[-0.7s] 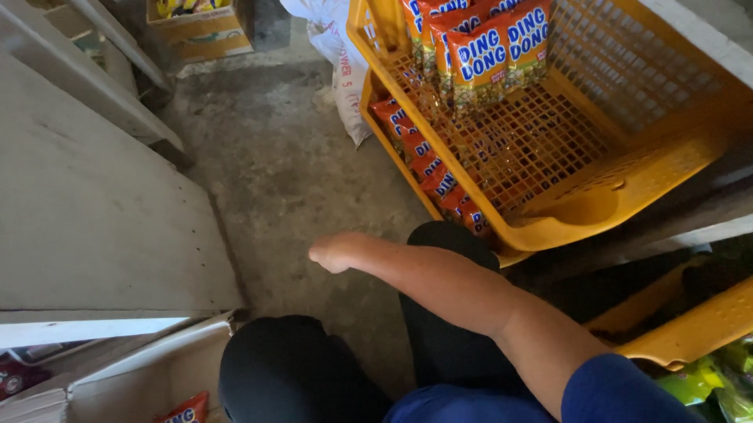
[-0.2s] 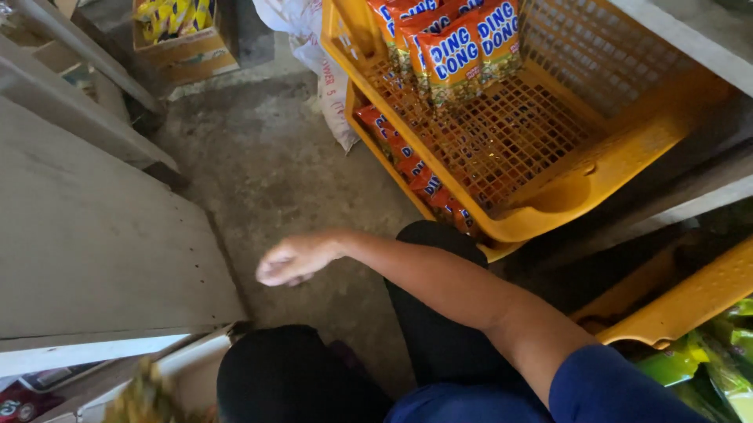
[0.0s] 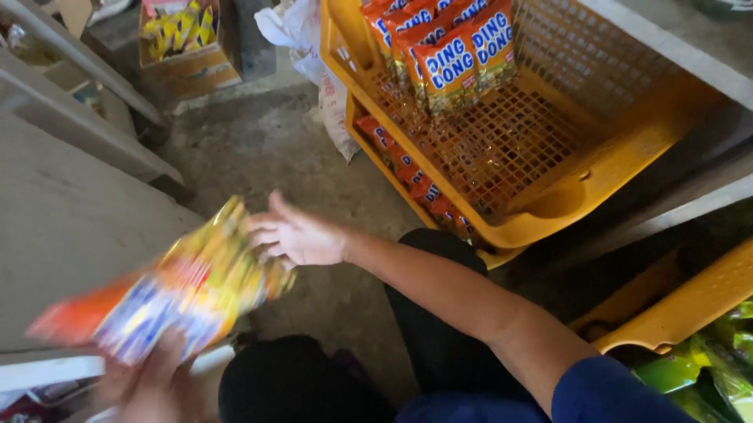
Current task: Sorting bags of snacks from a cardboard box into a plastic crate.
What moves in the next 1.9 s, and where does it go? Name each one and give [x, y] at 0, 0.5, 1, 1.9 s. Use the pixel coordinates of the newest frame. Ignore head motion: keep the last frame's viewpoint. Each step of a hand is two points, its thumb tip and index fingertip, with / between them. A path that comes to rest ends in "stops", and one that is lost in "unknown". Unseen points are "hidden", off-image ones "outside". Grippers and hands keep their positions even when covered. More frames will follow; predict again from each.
orange Ding Dong snack bag: [174, 294] [263, 206] [267, 208] [265, 216]
left hand: [173, 351]/[135, 306] [228, 207]/[240, 213] [223, 216]/[236, 218] [212, 213]/[219, 210]
right hand: [275, 195]/[235, 235] [303, 175]/[301, 177] [312, 177]/[307, 176] [311, 176]/[307, 178]

